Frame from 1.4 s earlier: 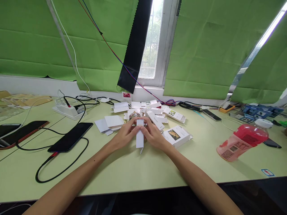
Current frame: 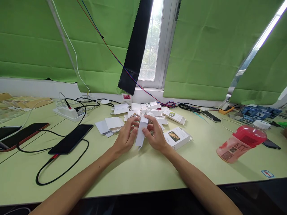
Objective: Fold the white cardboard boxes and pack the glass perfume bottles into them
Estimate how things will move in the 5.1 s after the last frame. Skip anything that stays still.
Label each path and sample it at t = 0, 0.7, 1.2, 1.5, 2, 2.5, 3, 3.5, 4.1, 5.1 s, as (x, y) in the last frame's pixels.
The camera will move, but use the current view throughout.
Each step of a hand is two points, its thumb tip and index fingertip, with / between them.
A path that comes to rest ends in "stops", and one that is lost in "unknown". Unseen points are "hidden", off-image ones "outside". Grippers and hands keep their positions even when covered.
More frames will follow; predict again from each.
small white cardboard box: (142, 132) (149, 125) (148, 128) (145, 131) (145, 131) stops
left hand: (137, 128)/(139, 119) (135, 126)/(138, 123) (136, 126)/(139, 123) (139, 129)/(142, 120) (143, 134)/(143, 119) (141, 133)/(143, 120) (142, 133)/(143, 120) stops
right hand: (142, 129)/(144, 117) (151, 122)/(155, 113) (151, 122)/(152, 114) (146, 125)/(147, 117) (145, 125)/(147, 116) (145, 125)/(146, 115) (145, 125)/(146, 115) stops

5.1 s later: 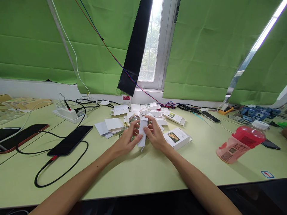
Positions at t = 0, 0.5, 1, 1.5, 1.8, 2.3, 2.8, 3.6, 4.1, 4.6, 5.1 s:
left hand: (143, 134)/(143, 122) (143, 134)/(143, 122) (143, 134)/(143, 122) (140, 132)/(142, 122) (140, 132)/(142, 122) (139, 131)/(142, 122) (140, 132)/(142, 121) (141, 131)/(143, 124) (141, 131)/(143, 127) (141, 131)/(142, 131) (141, 130)/(140, 133)

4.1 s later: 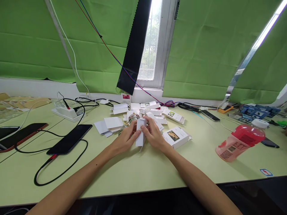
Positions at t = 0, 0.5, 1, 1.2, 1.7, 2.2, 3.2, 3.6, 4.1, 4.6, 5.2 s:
left hand: (140, 130)/(143, 126) (140, 130)/(141, 129) (140, 129)/(140, 131) (140, 129)/(140, 131) (140, 129)/(138, 132) (137, 128)/(141, 127) (137, 127)/(141, 124) (137, 128)/(141, 124) (136, 126)/(140, 124) (138, 131)/(143, 118) (137, 132)/(147, 121)
right hand: (141, 126)/(141, 118) (142, 125)/(141, 119) (142, 125)/(141, 120) (142, 125)/(141, 119) (142, 125)/(141, 119) (141, 126)/(141, 119) (141, 126)/(142, 118) (140, 127)/(141, 117) (140, 128)/(141, 118) (142, 125)/(142, 117) (146, 120)/(144, 118)

